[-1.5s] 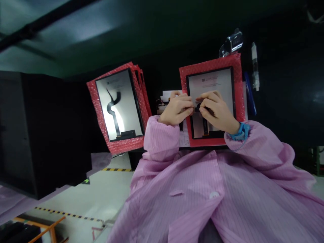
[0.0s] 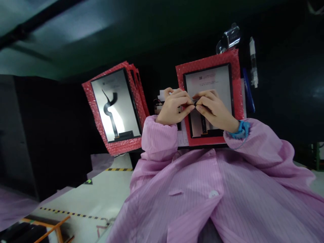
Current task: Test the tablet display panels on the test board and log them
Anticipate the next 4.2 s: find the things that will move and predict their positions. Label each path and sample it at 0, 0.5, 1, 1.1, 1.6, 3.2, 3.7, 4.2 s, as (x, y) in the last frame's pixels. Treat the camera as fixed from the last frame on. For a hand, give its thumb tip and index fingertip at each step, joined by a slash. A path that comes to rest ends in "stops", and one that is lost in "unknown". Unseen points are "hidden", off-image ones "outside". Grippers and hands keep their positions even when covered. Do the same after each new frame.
tablet display panel with flex cable: (209, 101) (209, 101) (209, 101) (209, 101) (209, 101) hidden hidden (190, 112)
left hand: (197, 104)/(190, 108) (176, 125)/(175, 118) (179, 129)/(180, 119) (180, 130)/(182, 120) (194, 134)/(194, 123) unknown
right hand: (196, 107)/(196, 110) (214, 95)/(207, 87) (234, 97)/(228, 89) (235, 108)/(232, 99) (239, 125)/(238, 109) (178, 134)/(179, 84) (190, 125)/(183, 115) (251, 65)/(245, 62)

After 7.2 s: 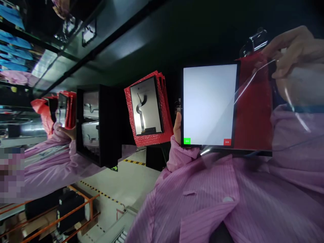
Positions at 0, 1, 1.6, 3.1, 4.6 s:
tablet display panel with flex cable: (210, 105) (233, 107) (240, 109) (237, 109) (238, 108)
red bubble-wrap sleeve: (243, 105) (243, 105) (243, 105) (243, 105) (241, 112)
left hand: (178, 111)/(193, 108) (249, 135)/(242, 95) (200, 130)/(197, 121) (205, 138)/(211, 131) (215, 134)/(211, 121)

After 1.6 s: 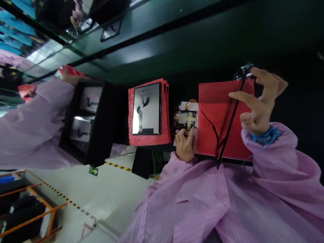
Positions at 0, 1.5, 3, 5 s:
tablet display panel with flex cable: (231, 120) (228, 121) (229, 121) (109, 71)
red bubble-wrap sleeve: (226, 120) (226, 120) (227, 124) (134, 103)
left hand: (195, 137)/(193, 128) (200, 144)/(205, 137) (208, 142)/(206, 129) (106, 118)/(111, 120)
right hand: (242, 116)/(227, 94) (244, 107)/(240, 103) (251, 144)/(253, 143) (216, 149)/(210, 134)

